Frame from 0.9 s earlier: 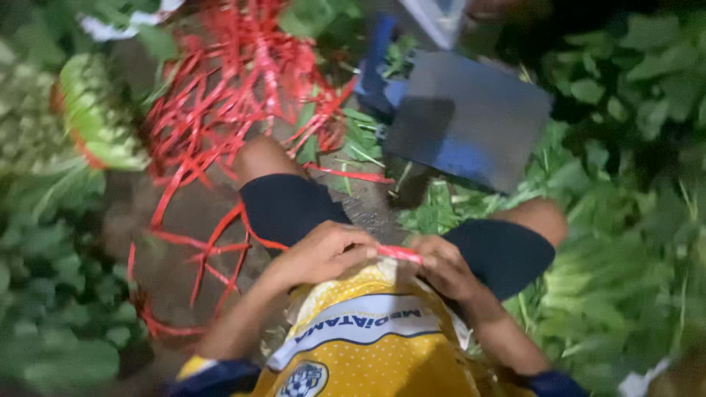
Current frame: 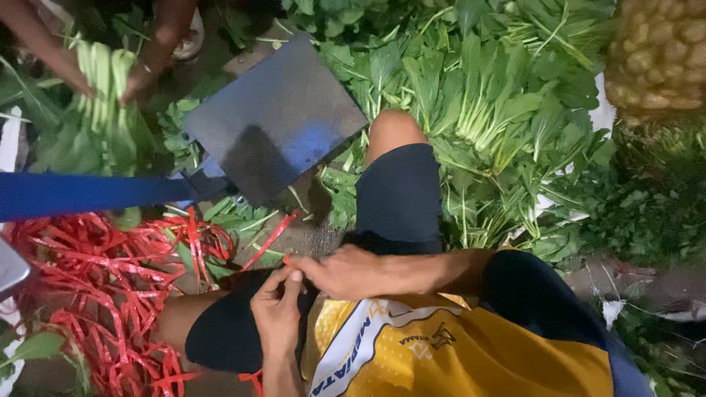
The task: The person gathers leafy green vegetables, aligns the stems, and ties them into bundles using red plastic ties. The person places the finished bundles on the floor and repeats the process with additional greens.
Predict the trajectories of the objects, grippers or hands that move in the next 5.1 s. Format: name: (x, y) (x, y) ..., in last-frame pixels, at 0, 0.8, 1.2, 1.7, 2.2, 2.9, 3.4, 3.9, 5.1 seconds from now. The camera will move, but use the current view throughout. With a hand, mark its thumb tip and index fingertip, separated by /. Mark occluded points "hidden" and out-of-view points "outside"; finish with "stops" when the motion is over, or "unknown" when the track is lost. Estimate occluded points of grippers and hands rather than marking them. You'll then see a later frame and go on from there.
red plastic tie: (289, 261) (300, 274) (323, 275) (326, 257) (285, 224) (274, 228) (302, 281) (325, 269) (169, 163)
left hand: (299, 274)/(297, 268) (294, 286)/(287, 275) (312, 281)/(306, 271) (320, 271)/(316, 261) (288, 241)/(285, 232) (276, 237)/(273, 234) (279, 278)/(266, 278) (282, 260)/(272, 267) (28, 166)/(16, 169)
right hand: (321, 283)/(295, 258) (314, 275)/(307, 270) (333, 268)/(332, 271) (338, 254)/(341, 253) (294, 223)/(287, 221) (287, 226)/(283, 226) (320, 272)/(325, 280) (374, 278)/(357, 275) (279, 138)/(285, 134)

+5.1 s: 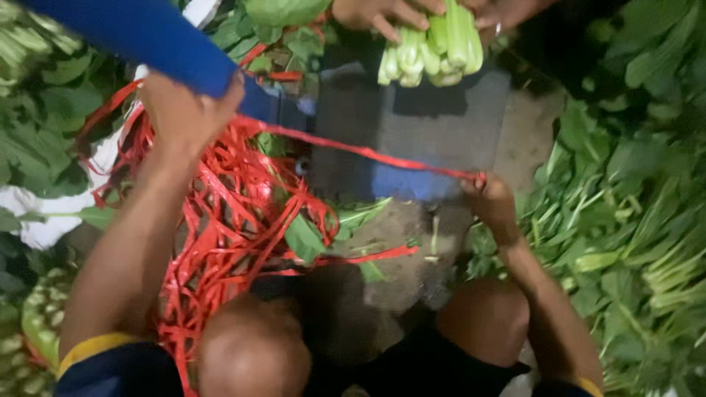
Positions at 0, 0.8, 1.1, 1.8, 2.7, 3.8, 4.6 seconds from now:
red plastic tie: (355, 150) (322, 139) (332, 133) (338, 129) stops
bunch of leafy greens: (432, 44) (432, 44) (432, 44) (432, 44) (415, 149) (416, 159) (407, 169)
left hand: (233, 80)/(219, 76) (213, 124)/(214, 119) (226, 107)/(219, 103) (217, 121)/(212, 106) (385, 180)/(368, 151) (404, 179)/(379, 168) (386, 188)/(381, 138)
right hand: (462, 178)/(467, 175) (509, 159)/(507, 161) (491, 147)/(488, 154) (504, 171)/(516, 163) (408, 195)/(417, 189) (443, 179)/(450, 190) (448, 212)/(432, 182)

